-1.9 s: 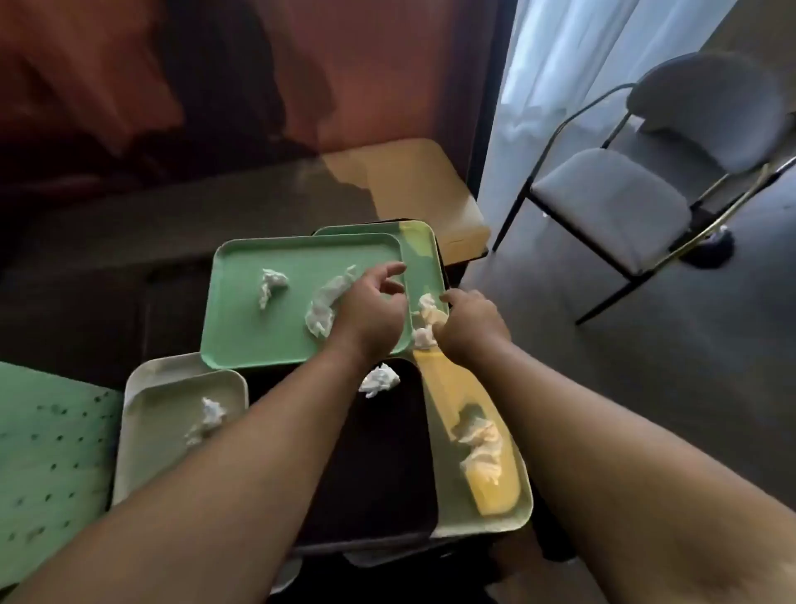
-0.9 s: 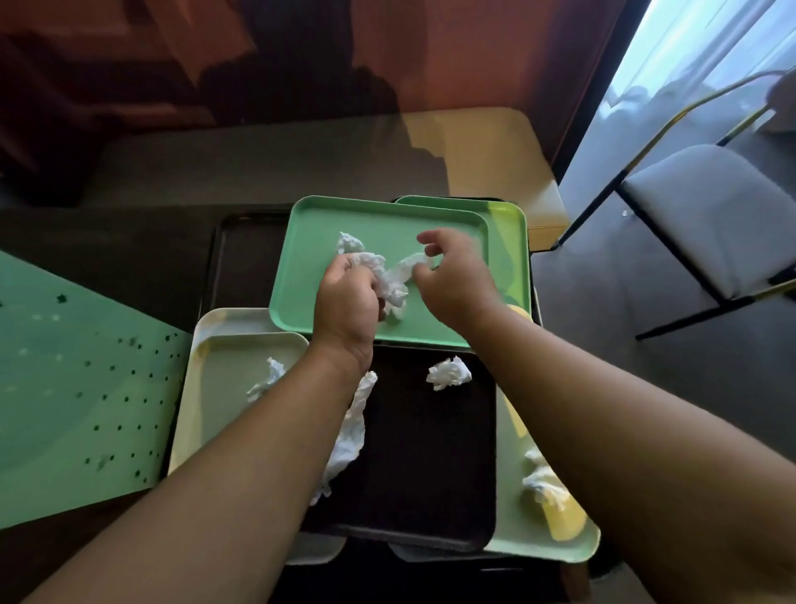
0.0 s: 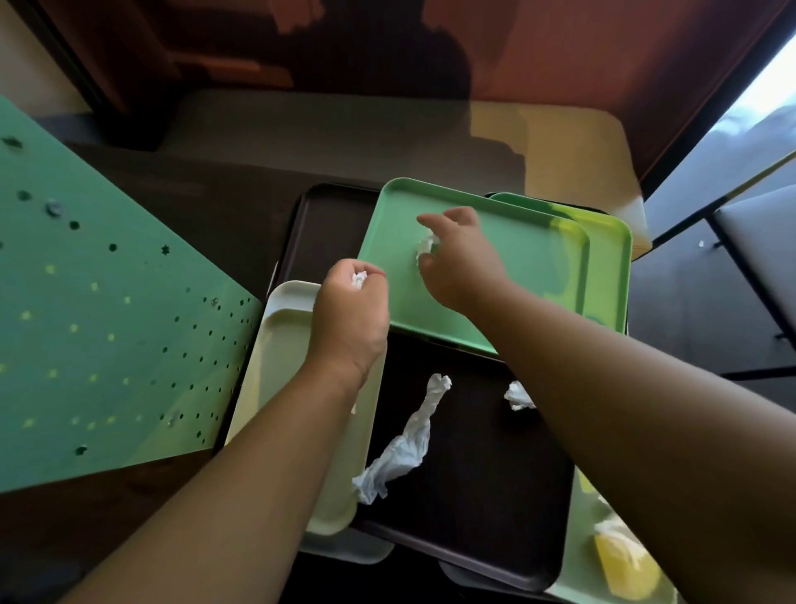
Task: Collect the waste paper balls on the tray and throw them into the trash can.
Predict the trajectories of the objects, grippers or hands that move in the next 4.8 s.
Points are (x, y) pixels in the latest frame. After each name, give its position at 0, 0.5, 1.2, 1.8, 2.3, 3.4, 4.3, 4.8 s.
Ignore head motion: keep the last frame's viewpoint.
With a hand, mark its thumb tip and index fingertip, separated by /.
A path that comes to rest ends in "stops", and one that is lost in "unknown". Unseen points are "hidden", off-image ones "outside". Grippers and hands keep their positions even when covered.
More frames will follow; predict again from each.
long twisted white tissue: (407, 443) (407, 443) (407, 443) (407, 443) (425, 393) hidden hidden hidden
small white paper ball: (519, 396) (519, 396) (519, 396) (519, 396) (519, 396) (535, 453) hidden hidden
large white paper ball: (617, 533) (617, 533) (617, 533) (617, 533) (617, 533) hidden outside outside
left hand: (372, 275)/(382, 274) (318, 313)/(350, 335) (348, 398)/(350, 398) (395, 397)/(400, 389) (426, 383)/(427, 373) (570, 455)/(564, 447) outside outside
right hand: (430, 250)/(422, 218) (324, 363)/(314, 338) (337, 425)/(338, 402) (437, 440)/(440, 424) (441, 410)/(443, 409) (636, 475)/(625, 450) outside outside

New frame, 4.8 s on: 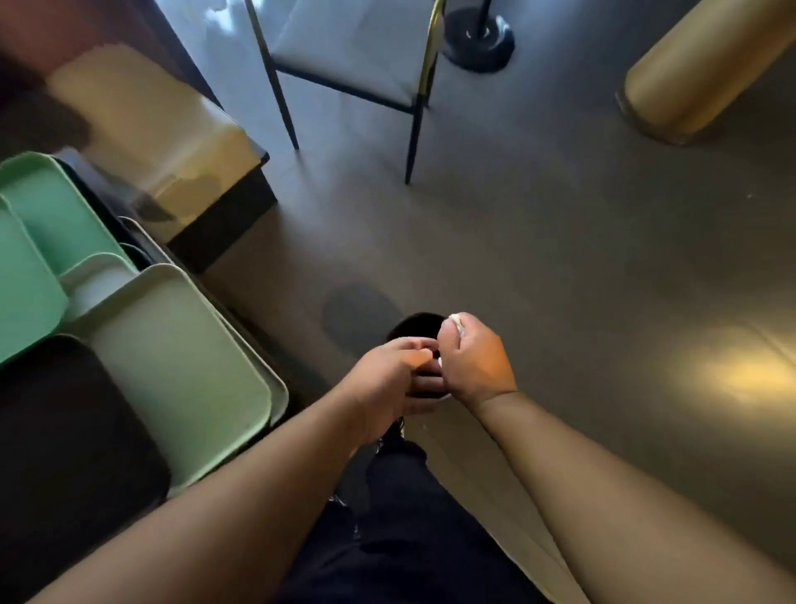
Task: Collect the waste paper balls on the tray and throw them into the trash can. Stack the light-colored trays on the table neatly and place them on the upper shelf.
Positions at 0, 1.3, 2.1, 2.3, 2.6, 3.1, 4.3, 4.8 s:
large white paper ball: (456, 325) (438, 356) hidden hidden hidden hidden hidden hidden
small beige tray: (172, 371) (172, 371) (172, 371) (172, 371) (172, 371) (172, 371) outside outside
left hand: (428, 359)/(445, 354) (405, 374)/(403, 359) (419, 321)/(414, 314) (416, 290)/(408, 281) (378, 246)/(364, 229) (161, 366)/(152, 311) outside unknown
right hand: (450, 323)/(454, 346) (438, 334)/(441, 340) (437, 310)/(435, 319) (431, 287)/(432, 294) (396, 242)/(393, 245) (203, 339)/(226, 313) outside unknown

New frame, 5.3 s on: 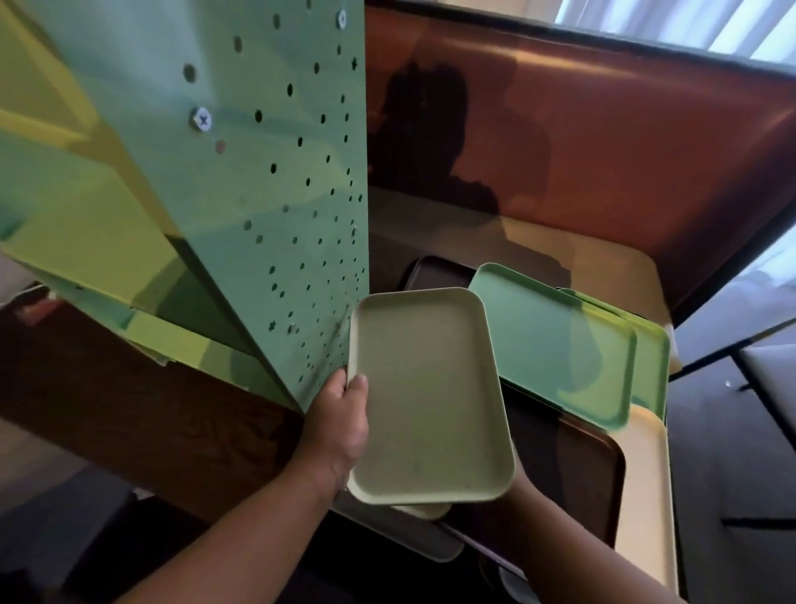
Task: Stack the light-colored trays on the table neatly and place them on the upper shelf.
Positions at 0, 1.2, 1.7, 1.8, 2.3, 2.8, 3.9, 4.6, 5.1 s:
small beige tray: (427, 396) (499, 442) (526, 481) (521, 495) (527, 490) (516, 477) (488, 327) (506, 331) (511, 390)
dark brown tray: (556, 461) (556, 461) (556, 461) (556, 461) (464, 457) (474, 460) (472, 324) (495, 324) (504, 388)
green tray: (555, 345) (555, 345) (555, 345) (555, 345) (555, 345) (555, 345) (555, 345) (672, 344) (649, 508)
left hand: (358, 372)/(375, 383) (460, 407)/(465, 406) (463, 425)/(461, 419) (452, 446)/(450, 441) (459, 453)/(428, 391) (453, 430)/(423, 371) (460, 328)/(454, 322) (477, 298)/(477, 300) (495, 331)/(485, 318)
right hand: (441, 437)/(439, 434) (542, 485)/(536, 486) (613, 515)/(614, 487) (617, 530)/(610, 492) (629, 510)/(608, 498) (608, 486)/(599, 480) (621, 393)/(633, 394) (708, 329)/(686, 329) (732, 358)/(697, 370)

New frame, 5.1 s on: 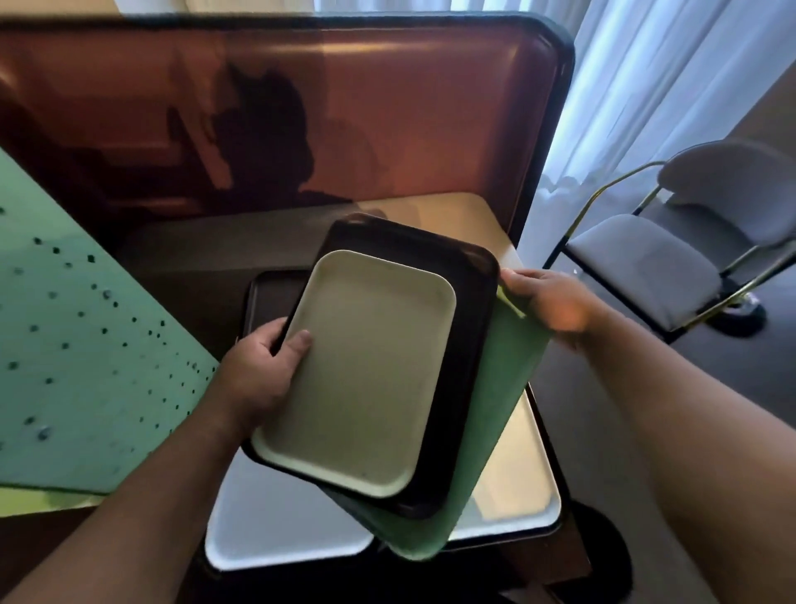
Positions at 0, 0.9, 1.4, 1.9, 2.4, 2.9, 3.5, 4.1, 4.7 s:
small beige tray: (362, 370) (448, 398) (517, 415) (540, 411) (544, 426) (531, 410) (520, 385) (515, 362) (514, 349)
dark brown tray: (379, 364) (465, 388) (508, 405) (520, 406) (525, 420) (512, 400) (500, 374) (496, 354) (493, 345)
green tray: (474, 287) (474, 287) (474, 287) (474, 287) (474, 287) (474, 287) (474, 287) (474, 287) (430, 308)
white tray: (498, 479) (498, 479) (498, 479) (498, 479) (498, 479) (471, 413) hidden hidden hidden
left hand: (309, 329)/(304, 318) (397, 368)/(407, 371) (467, 379)/(439, 389) (419, 445)/(402, 440) (391, 444)/(374, 430) (387, 402)/(402, 417) (448, 342)/(428, 357) (386, 359)/(381, 349) (379, 344)/(378, 341)
right hand: (500, 269)/(486, 288) (508, 391)/(507, 384) (563, 407)/(555, 403) (577, 409)/(567, 398) (578, 421)/(571, 411) (569, 400)/(555, 386) (554, 373)/(544, 370) (557, 361)/(548, 363) (554, 348)/(546, 349)

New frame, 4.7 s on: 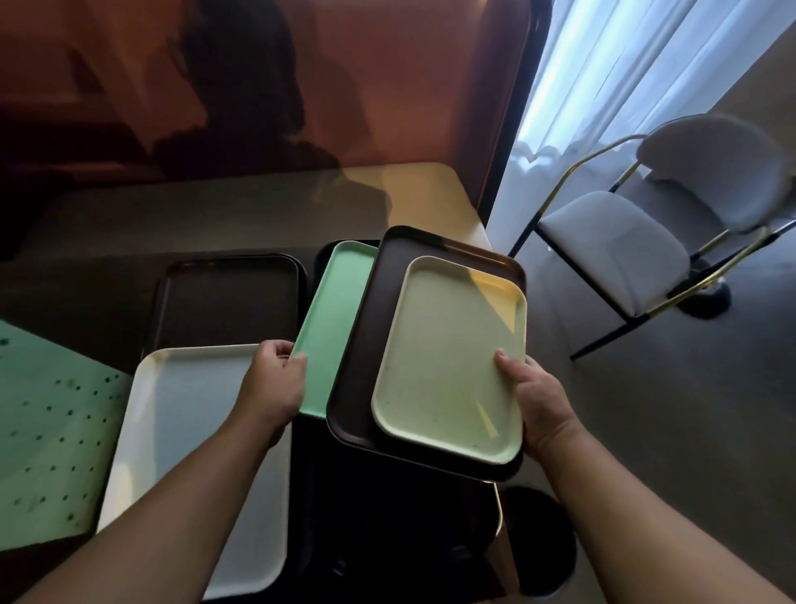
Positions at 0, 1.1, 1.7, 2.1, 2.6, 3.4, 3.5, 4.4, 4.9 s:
small beige tray: (453, 357) (338, 440) (300, 471) (303, 493) (296, 477) (289, 424) (294, 407) (302, 400) (331, 410)
dark brown tray: (432, 351) (316, 445) (276, 478) (280, 500) (271, 483) (261, 419) (264, 403) (279, 395) (311, 405)
white tray: (197, 455) (197, 455) (197, 455) (197, 455) (166, 465) (189, 431) (185, 413) hidden hidden
left hand: (299, 353)/(300, 348) (242, 519)/(241, 471) (107, 571)/(93, 544) (74, 569)/(88, 552) (67, 561)/(81, 552) (74, 500)/(129, 464) (73, 489)/(134, 453) (129, 399)/(189, 414) (165, 437)/(139, 420)
right hand: (495, 359)/(488, 357) (389, 414)/(383, 406) (329, 478)/(337, 461) (332, 498)/(339, 481) (321, 480)/(338, 459) (324, 433)/(339, 388) (334, 413)/(341, 374) (335, 400)/(343, 362) (363, 408)/(370, 374)

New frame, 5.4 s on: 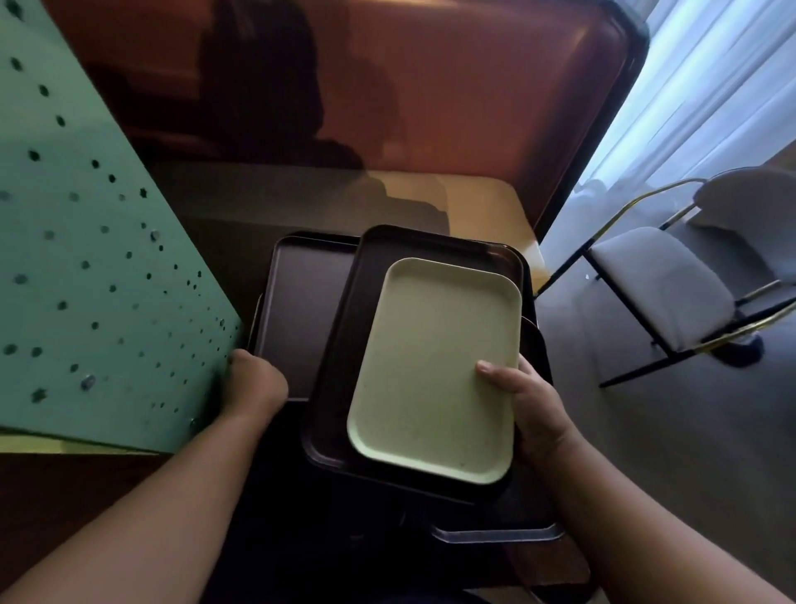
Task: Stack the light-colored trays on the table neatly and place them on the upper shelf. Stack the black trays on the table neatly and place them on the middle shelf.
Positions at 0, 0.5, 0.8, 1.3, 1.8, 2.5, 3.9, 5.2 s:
small beige tray: (438, 367) (450, 364) (471, 376) (527, 361) outside hidden hidden hidden
small beige tray: hidden hidden hidden (501, 458) (736, 158) hidden hidden hidden
dark brown tray: (420, 360) (420, 359) (435, 369) (482, 359) hidden hidden hidden hidden
green tray: hidden hidden hidden (436, 471) (649, 218) hidden outside hidden
green tray: hidden hidden hidden (434, 488) (618, 277) hidden outside hidden
white tray: hidden hidden hidden (435, 479) (634, 249) hidden outside hidden
white tray: hidden hidden hidden (431, 458) (535, 254) hidden outside hidden
dark brown tray: (305, 315) (297, 312) (302, 329) (408, 331) (614, 334) hidden hidden hidden
left hand: (258, 375)/(247, 369) (254, 352)/(261, 337) (279, 362)/(297, 340) (312, 321)/(368, 377) outside/(513, 64) unknown
right hand: (478, 372)/(475, 348) (490, 379)/(475, 361) (523, 387)/(484, 373) (570, 382)/(520, 335) outside unknown

